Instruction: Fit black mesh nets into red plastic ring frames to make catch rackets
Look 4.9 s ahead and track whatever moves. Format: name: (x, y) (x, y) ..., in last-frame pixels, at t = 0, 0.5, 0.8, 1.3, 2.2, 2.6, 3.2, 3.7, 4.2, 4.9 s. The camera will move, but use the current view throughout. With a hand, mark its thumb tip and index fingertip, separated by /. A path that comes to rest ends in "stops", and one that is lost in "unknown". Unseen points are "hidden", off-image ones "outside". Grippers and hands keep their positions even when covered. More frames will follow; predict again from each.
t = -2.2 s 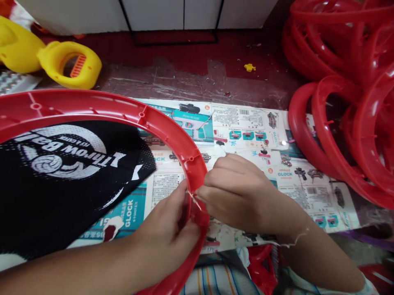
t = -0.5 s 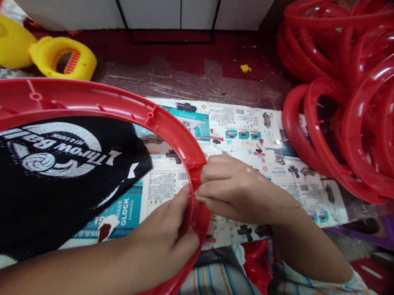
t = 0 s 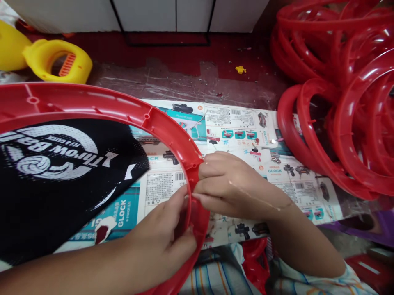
red plastic ring frame: (147, 118) (150, 123) (151, 123) (151, 123) (147, 121) (148, 120) (154, 120) (156, 122) (159, 132) (152, 128)
thin light-string wire: (231, 183) (227, 198) (231, 202) (223, 205) (221, 201) (221, 209) (230, 184) (205, 251) (197, 242) (142, 159)
left hand: (192, 225)/(203, 194) (193, 220)/(198, 193) (194, 223)/(197, 193) (188, 230)/(178, 179) (194, 231)/(181, 174) (195, 233)/(180, 175) (206, 216)/(192, 177) (191, 200)/(196, 170) (189, 214)/(192, 188) (195, 193)/(195, 182)
right hand: (193, 189)/(201, 198) (192, 180)/(197, 183) (203, 172)/(196, 179) (201, 176)/(196, 179) (201, 176)/(195, 181) (201, 176)/(195, 181) (200, 178)/(197, 184) (215, 175)/(210, 183) (202, 180)/(199, 186) (194, 183)/(202, 177)

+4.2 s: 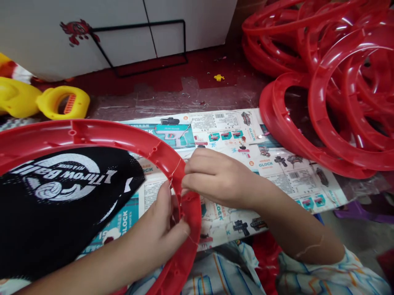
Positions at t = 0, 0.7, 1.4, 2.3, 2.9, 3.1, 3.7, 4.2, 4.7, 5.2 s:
thin light-string wire: (190, 238) (132, 169) (137, 168) (124, 181) (115, 179) (108, 183) hidden hidden hidden hidden
left hand: (184, 215)/(185, 191) (186, 194)/(185, 184) (195, 216)/(197, 196) (193, 209)/(192, 190) (192, 207)/(195, 189) (190, 216)/(195, 194) (192, 194)/(192, 184) (190, 218)/(194, 198) (202, 216)/(201, 195) (199, 195)/(199, 196)
right hand: (184, 179)/(186, 186) (179, 183)/(189, 178) (186, 181)/(185, 185) (185, 197)/(185, 202) (184, 193)/(197, 196) (188, 184)/(196, 188) (185, 181)/(192, 188) (185, 181)/(189, 188) (187, 182)/(191, 189) (185, 186)/(195, 187)

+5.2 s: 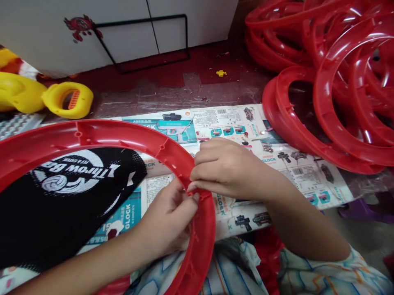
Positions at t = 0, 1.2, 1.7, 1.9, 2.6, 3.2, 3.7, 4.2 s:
left hand: (201, 189)/(201, 191) (200, 190)/(195, 178) (193, 207)/(195, 196) (193, 211)/(197, 199) (187, 184)/(181, 173) (193, 216)/(197, 199) (200, 218)/(203, 192) (197, 193)/(195, 175)
right hand: (187, 179)/(197, 181) (186, 178)/(188, 182) (187, 168)/(189, 175) (186, 170)/(188, 178) (187, 166)/(188, 168) (189, 173)/(190, 182) (186, 174)/(194, 183) (188, 182)/(185, 186)

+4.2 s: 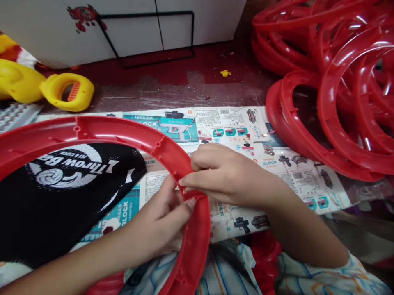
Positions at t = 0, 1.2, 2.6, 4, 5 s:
red plastic ring frame: (145, 139) (134, 136) (133, 137) (148, 147) (145, 144)
right hand: (190, 182)/(186, 185) (180, 190)/(187, 197) (186, 190)/(190, 195) (186, 174)/(185, 187) (184, 178)/(194, 182)

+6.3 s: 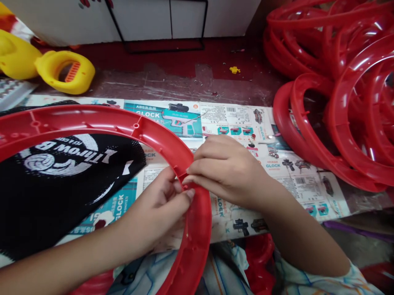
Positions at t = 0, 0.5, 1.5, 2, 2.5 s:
red plastic ring frame: (147, 131) (140, 126) (140, 131) (145, 127) (148, 130)
left hand: (199, 186)/(195, 179) (196, 214)/(198, 199) (196, 185)/(190, 172) (194, 210)/(199, 194) unknown

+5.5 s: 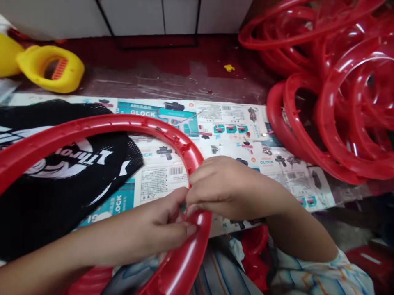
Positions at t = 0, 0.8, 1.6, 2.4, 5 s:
red plastic ring frame: (151, 128) (136, 125) (126, 121) (126, 121) (134, 108)
left hand: (197, 221)/(203, 208) (195, 224)/(203, 214) (189, 226)/(192, 233) (188, 234)/(196, 234) (195, 235)/(200, 231)
right hand: (190, 198)/(193, 212) (189, 198)/(196, 210) (185, 212)/(201, 221) (211, 208)/(219, 228) (206, 216)/(223, 219)

